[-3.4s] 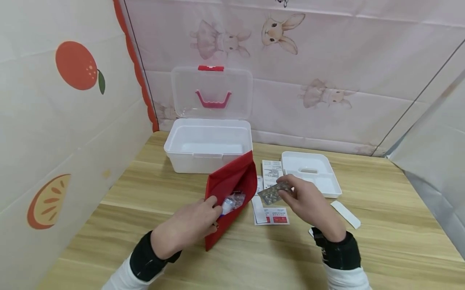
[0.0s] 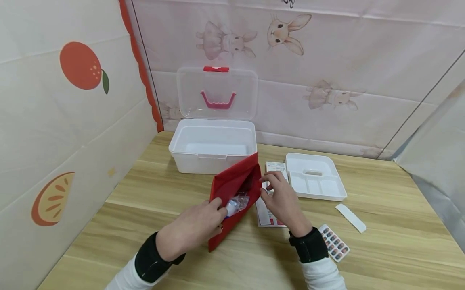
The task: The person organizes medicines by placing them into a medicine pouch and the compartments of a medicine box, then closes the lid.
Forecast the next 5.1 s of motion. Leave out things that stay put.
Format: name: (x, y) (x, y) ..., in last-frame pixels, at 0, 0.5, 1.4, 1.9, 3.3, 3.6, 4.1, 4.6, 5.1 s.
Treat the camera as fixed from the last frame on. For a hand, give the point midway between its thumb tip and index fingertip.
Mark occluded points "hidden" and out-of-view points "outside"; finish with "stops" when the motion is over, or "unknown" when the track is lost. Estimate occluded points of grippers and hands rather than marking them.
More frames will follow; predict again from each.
red and black capsule blister pack: (333, 243) (333, 243) (333, 243) (333, 243) (329, 237) (327, 235) (321, 232) (315, 227) (314, 229)
left hand: (220, 225) (220, 225) (222, 224) (222, 224) (222, 207) (215, 201) (215, 193) (213, 187) (210, 188)
right hand: (257, 186) (263, 190) (299, 196) (315, 204) (319, 232) (318, 230) (311, 227) (306, 225) (304, 222)

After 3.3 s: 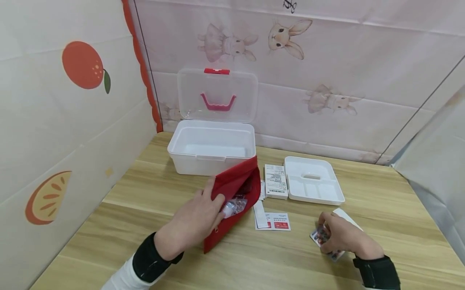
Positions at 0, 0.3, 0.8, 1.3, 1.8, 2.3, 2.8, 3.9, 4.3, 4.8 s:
red and black capsule blister pack: (325, 242) (323, 240) (318, 236) (312, 231) (312, 233) (299, 219) (293, 207) (270, 185) (260, 187) (250, 191)
left hand: (220, 209) (212, 203) (213, 195) (211, 189) stops
right hand: (316, 236) (315, 234) (308, 231) (303, 229) (301, 226) (290, 210) (283, 199) (268, 186) (256, 187) (247, 187)

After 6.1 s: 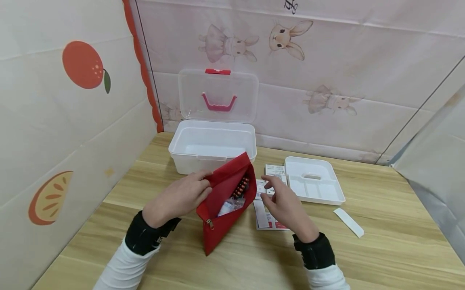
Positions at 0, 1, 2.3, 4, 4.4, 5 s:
white wrapped adhesive bandage: (349, 222) (349, 222) (348, 224) hidden hidden (339, 212)
right hand: (258, 187) (279, 195) (338, 209) unknown

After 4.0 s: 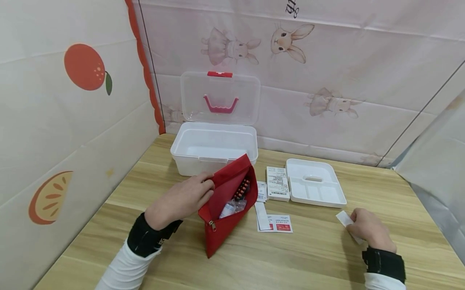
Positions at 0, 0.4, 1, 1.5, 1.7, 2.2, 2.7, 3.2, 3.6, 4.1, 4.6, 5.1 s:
white wrapped adhesive bandage: hidden hidden (340, 214) (333, 204) (327, 201) (312, 193) (300, 186) (278, 185) (254, 190) (243, 194) (240, 196) (235, 196)

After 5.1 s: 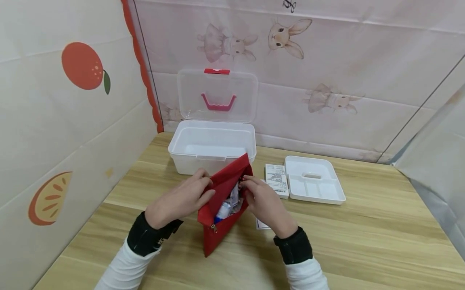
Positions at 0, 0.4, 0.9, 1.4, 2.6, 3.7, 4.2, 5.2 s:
white wrapped adhesive bandage: (260, 214) (260, 214) (260, 214) (260, 214) (260, 210) (260, 202) (263, 194) (254, 189)
right hand: (240, 188) (257, 186) (265, 192) (262, 202) (259, 215) (259, 208) (262, 200) (254, 188)

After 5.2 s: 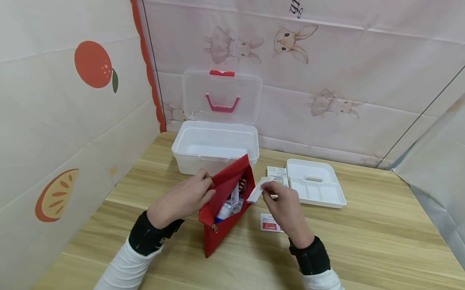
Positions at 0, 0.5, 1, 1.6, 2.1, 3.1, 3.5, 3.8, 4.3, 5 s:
white wrapped adhesive bandage: (258, 190) (251, 187) (247, 186) (243, 189) (242, 193) (242, 193) (242, 193) hidden hidden hidden
left hand: (210, 194) (210, 193) (210, 193) (210, 193) (209, 194) (217, 198) (225, 208) (226, 212) (223, 213) (221, 207)
right hand: (258, 190) (250, 191) (243, 190) (240, 193) (248, 190) (243, 200) (242, 197) (240, 194) (234, 195) (206, 232)

